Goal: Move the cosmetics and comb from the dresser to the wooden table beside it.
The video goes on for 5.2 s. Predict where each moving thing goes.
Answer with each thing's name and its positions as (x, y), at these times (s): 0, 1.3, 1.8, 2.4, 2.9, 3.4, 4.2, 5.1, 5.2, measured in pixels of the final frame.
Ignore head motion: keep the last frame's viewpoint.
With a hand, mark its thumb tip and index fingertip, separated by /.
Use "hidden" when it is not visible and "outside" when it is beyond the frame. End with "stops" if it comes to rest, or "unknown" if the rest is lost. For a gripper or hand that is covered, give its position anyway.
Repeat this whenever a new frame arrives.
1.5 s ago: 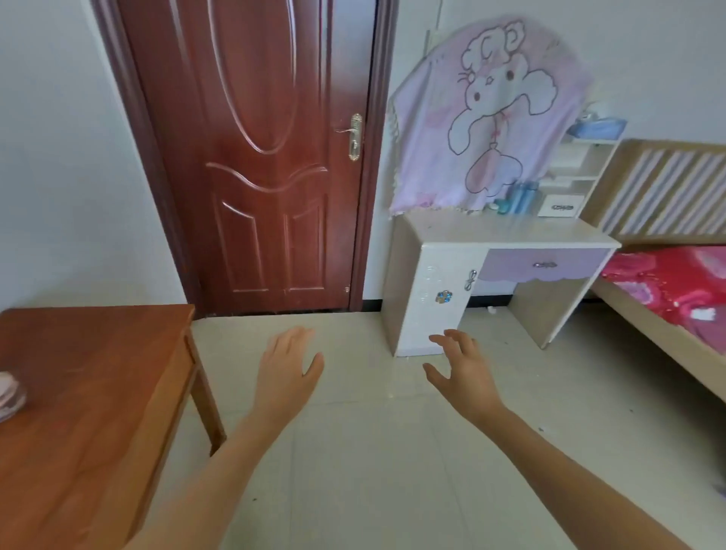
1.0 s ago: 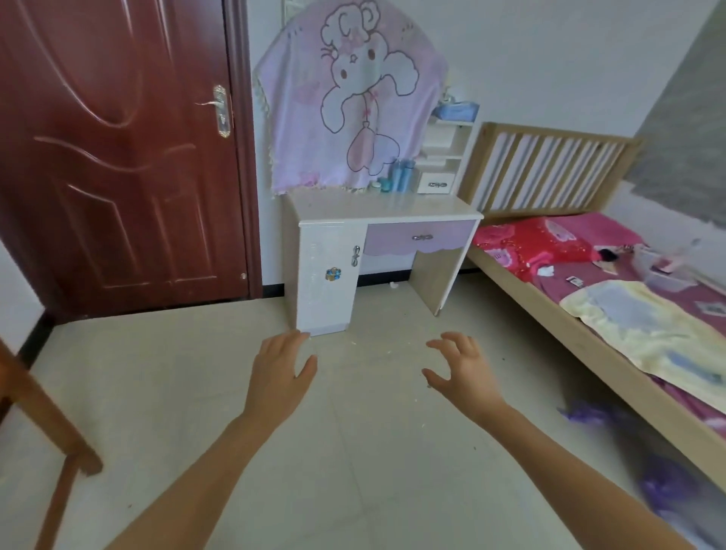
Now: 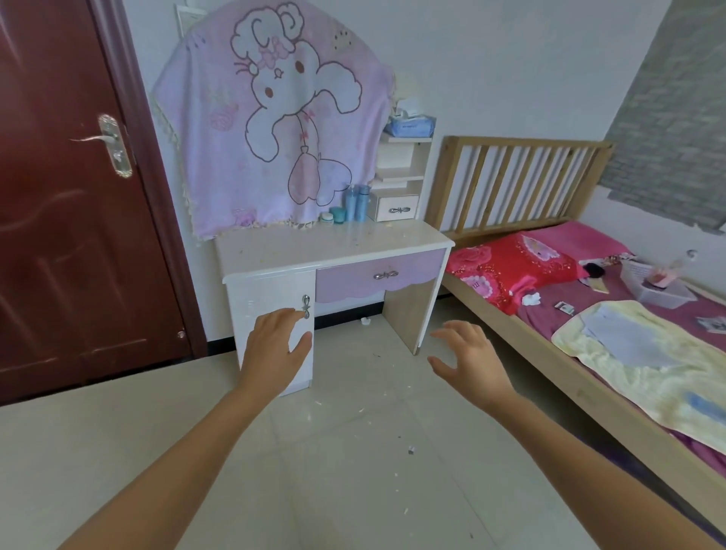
small white-lidded cream jar: (326, 219) (326, 219) (326, 219) (326, 219) (326, 219) (326, 219) (324, 227) (301, 226) (296, 230)
teal cosmetic jar: (338, 214) (338, 214) (338, 214) (338, 214) (338, 214) (338, 214) (333, 218) (326, 216) (318, 219)
left hand: (310, 330)/(303, 317) (348, 218)/(343, 212) (336, 215)/(330, 211) (330, 218)/(324, 217) (327, 218)/(322, 216) (335, 229)/(330, 219) (333, 240)/(327, 225) (310, 226)/(294, 219) (304, 230)/(288, 223)
right hand: (431, 362)/(435, 336) (408, 230)/(405, 220) (383, 214)/(380, 209) (360, 215)/(357, 211) (345, 218)/(344, 215) (349, 214)/(347, 210) (335, 224)/(330, 214) (327, 218)/(318, 208) (321, 222)/(309, 212)

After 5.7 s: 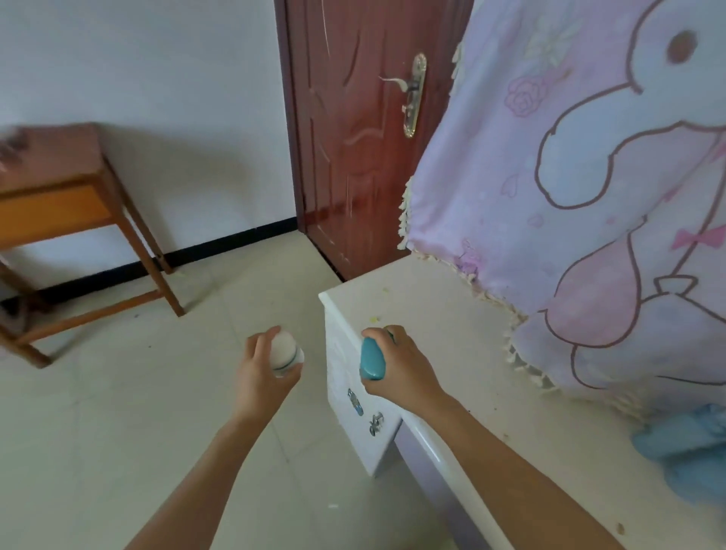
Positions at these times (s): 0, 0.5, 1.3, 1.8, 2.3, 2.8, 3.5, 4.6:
small white-lidded cream jar: (284, 353) outside outside outside outside outside outside outside
teal cosmetic jar: (372, 359) outside outside outside outside outside outside outside
left hand: (300, 362)/(280, 328) outside outside outside outside outside outside outside
right hand: (363, 378)/(363, 331) outside outside outside outside outside outside outside

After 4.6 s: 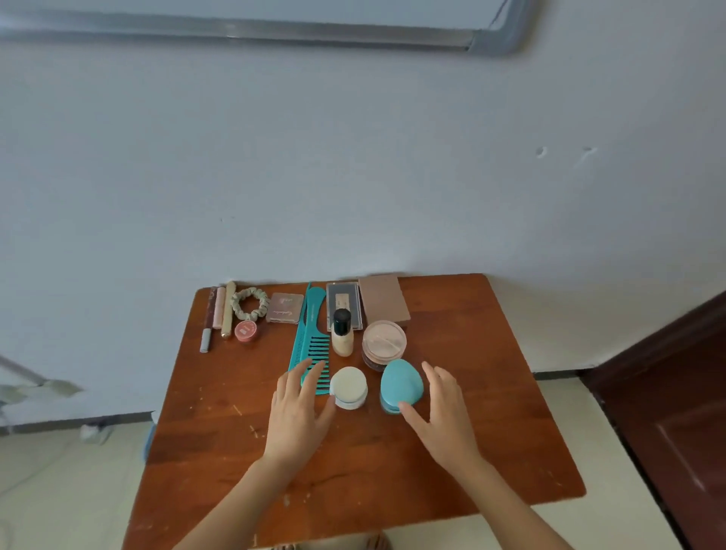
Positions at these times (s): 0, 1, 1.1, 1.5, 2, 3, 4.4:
left hand: (335, 392)/(319, 359) outside outside unknown

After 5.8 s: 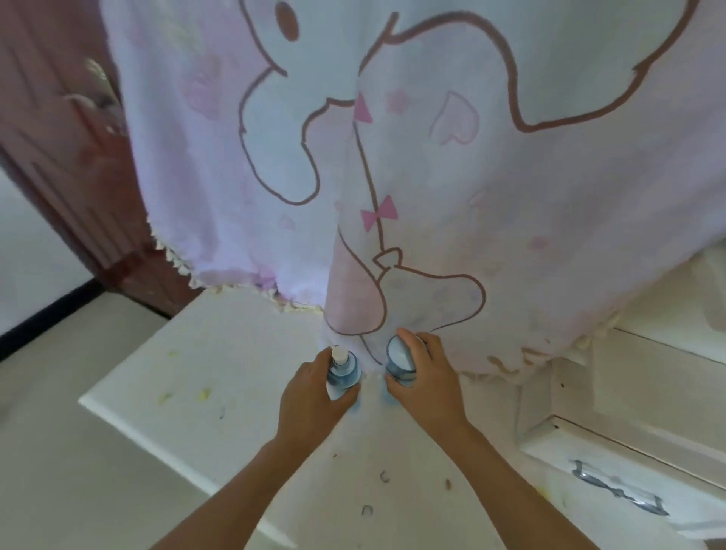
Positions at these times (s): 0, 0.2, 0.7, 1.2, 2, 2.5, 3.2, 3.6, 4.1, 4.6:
blue pump bottle: (344, 373) (223, 395) outside hidden outside outside outside outside outside outside
blue bottle with round cap: (399, 364) (285, 376) outside outside outside outside outside outside outside outside
left hand: (356, 381)/(335, 348) (231, 403)/(200, 370) outside unknown
right hand: (377, 392)/(391, 336) (259, 405)/(264, 344) outside unknown

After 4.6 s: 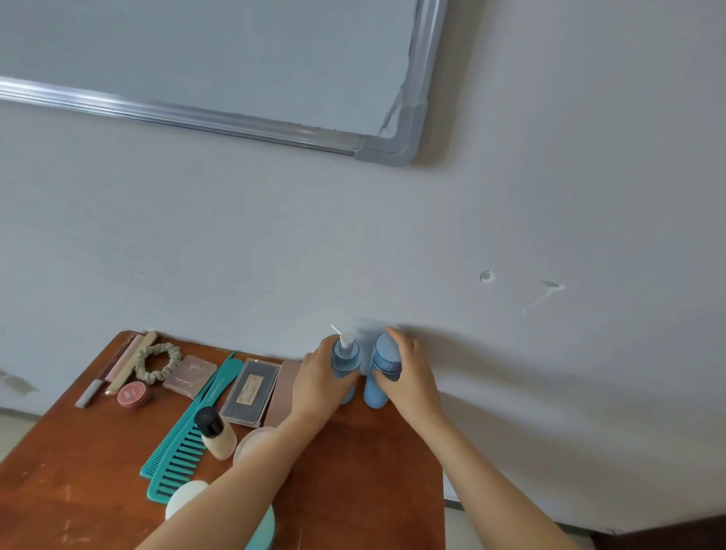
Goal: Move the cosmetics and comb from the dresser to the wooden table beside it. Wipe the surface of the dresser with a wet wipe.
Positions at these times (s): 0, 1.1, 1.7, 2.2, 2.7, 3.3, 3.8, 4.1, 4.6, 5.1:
left hand: (362, 367)/(344, 341) (317, 462)/(319, 424) outside unknown
right hand: (374, 368)/(386, 325) (383, 501)/(384, 469) outside unknown

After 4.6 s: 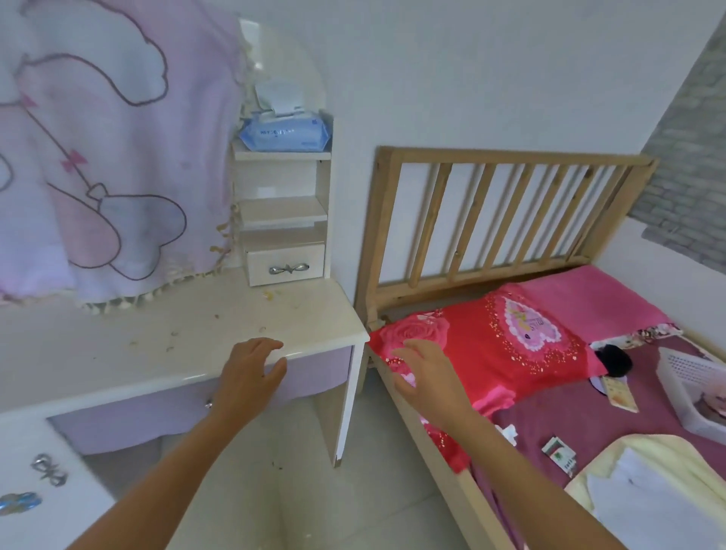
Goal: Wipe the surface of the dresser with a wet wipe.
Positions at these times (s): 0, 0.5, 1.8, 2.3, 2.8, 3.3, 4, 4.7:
white wet wipe: hidden hidden hidden hidden (282, 116) (284, 90) (325, 82) (307, 215)
left hand: (277, 359)/(277, 344) (278, 270)/(274, 262) (284, 120)/(263, 116) (281, 120)/(263, 114) (282, 119)/(263, 113) (282, 120)/(266, 115) (272, 108)/(267, 108) (298, 210)/(300, 208)
right hand: (397, 383)/(393, 364) (360, 277)/(359, 277) (293, 114)/(302, 109) (286, 115)/(292, 116) (288, 113)/(293, 107) (294, 74)/(300, 74) (321, 47)/(320, 49) (311, 206)/(310, 205)

